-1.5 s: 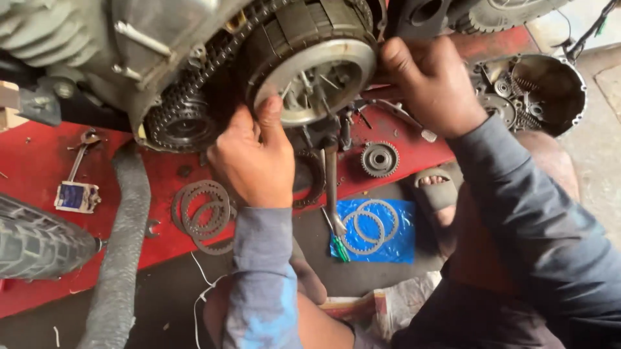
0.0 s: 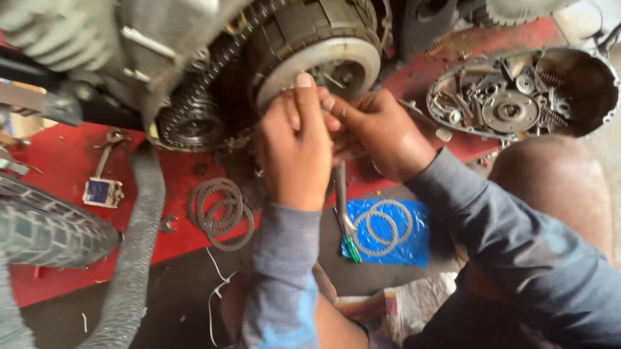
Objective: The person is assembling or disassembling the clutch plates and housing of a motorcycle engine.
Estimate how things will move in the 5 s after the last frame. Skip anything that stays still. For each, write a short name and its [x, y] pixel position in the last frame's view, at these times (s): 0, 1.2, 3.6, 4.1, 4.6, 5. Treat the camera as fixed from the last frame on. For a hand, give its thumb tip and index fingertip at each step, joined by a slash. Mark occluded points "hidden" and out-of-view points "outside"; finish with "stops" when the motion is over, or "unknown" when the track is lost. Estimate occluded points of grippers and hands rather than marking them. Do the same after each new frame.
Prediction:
round silver clutch pressure plate: [320, 77] [320, 84] hidden [312, 113] [338, 72] [345, 72]
left hand: [303, 78]/[325, 97] [314, 83]/[336, 98] [282, 10]/[302, 23] [300, 132]/[324, 156] [296, 101]/[276, 125] [317, 103]/[288, 130]
right hand: [332, 99]/[322, 124] [331, 116]/[323, 134] unknown

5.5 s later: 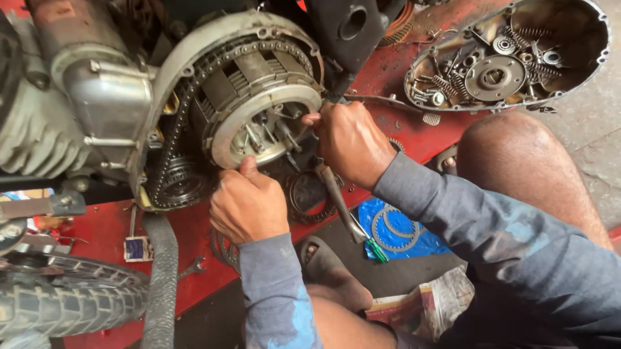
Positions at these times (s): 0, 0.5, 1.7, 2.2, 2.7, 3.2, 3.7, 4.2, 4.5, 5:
round silver clutch pressure plate: [267, 128] [270, 124] [266, 116] [266, 113] [234, 144] [223, 149] [215, 142] [216, 154] [215, 155] [211, 175]
left hand: [251, 155]/[246, 183] [246, 158]/[248, 182] [248, 157]/[249, 177] [239, 143]/[248, 160] [193, 155]/[229, 174] [204, 162]/[175, 167] [195, 165]/[167, 162] [198, 163]/[160, 166] [195, 167]/[162, 173] [181, 180]/[179, 182]
right hand: [314, 120]/[330, 129] [311, 115]/[320, 125] [310, 100]/[314, 125] [303, 100]/[319, 125] [262, 126]/[246, 98] [248, 138]/[220, 120] [235, 119]/[224, 93] [238, 127]/[234, 104] [241, 125]/[234, 110] [204, 159]/[190, 152]

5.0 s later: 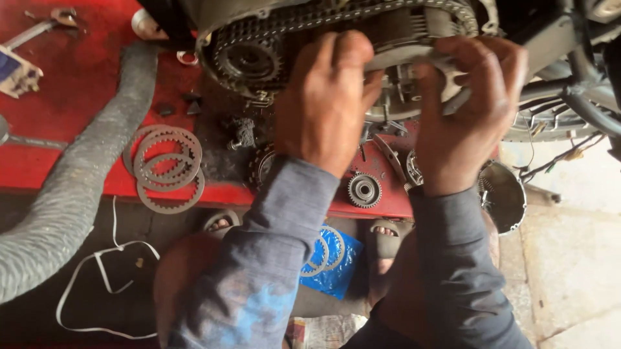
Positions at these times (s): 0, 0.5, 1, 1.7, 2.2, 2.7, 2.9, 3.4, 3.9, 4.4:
green-handled screwdriver: hidden hidden hidden hidden hidden hidden hidden hidden [598, 98] [583, 73]
round silver clutch pressure plate: [408, 80] [395, 74] [403, 67] [403, 68] [412, 70] [405, 70] [402, 70] [393, 75] [399, 86] [398, 83]
left hand: [367, 56]/[359, 55] [372, 66]/[355, 45] [428, 47]/[420, 78] [412, 57]/[424, 87] [419, 61]/[427, 95] [420, 86]/[417, 100] [428, 68]/[430, 82] [408, 62]/[427, 81] [413, 67]/[428, 98] [411, 64]/[426, 95]
right hand: [421, 64]/[442, 47] [428, 69]/[437, 62] [396, 114]/[391, 131] [384, 119]/[380, 116] [456, 103]/[440, 114] [372, 235]/[368, 225] [311, 285]/[298, 272] [458, 244]/[457, 234] outside [611, 92]/outside

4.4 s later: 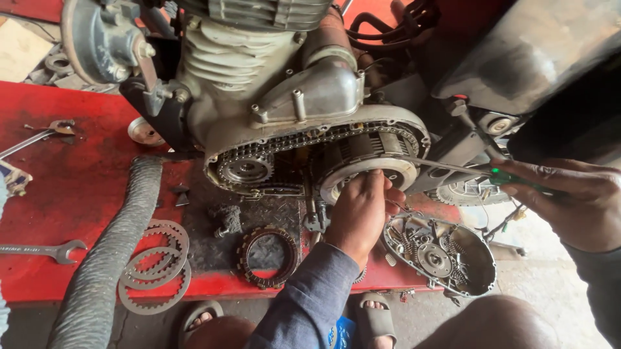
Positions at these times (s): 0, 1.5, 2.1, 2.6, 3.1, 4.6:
green-handled screwdriver: [485, 174] [464, 168] [467, 167] [456, 163] [464, 166] [427, 104]
round silver clutch pressure plate: [369, 181] [370, 184] [369, 184] [357, 179] [367, 182] [371, 167]
left hand: [376, 169]/[390, 189] [373, 170]/[387, 188] [373, 168]/[386, 187] [370, 169]/[384, 185] [370, 167]/[384, 185] [363, 144]/[396, 167]
right hand: [504, 186]/[502, 158] [485, 181]/[482, 161] [482, 168]/[477, 156] [473, 169]/[471, 156] [477, 171]/[473, 154] [518, 151]/[518, 139]

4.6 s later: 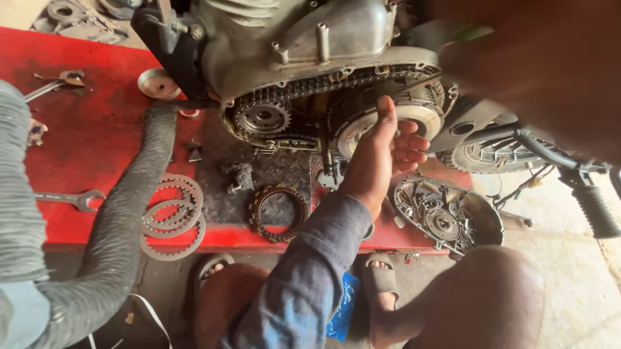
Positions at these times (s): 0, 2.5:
green-handled screwdriver: [456, 60] [413, 78]
round silver clutch pressure plate: [388, 131] [378, 146]
left hand: [381, 104]/[415, 132] [404, 135]/[415, 140]
right hand: [559, 115]/[560, 101] [405, 128]/[404, 98]

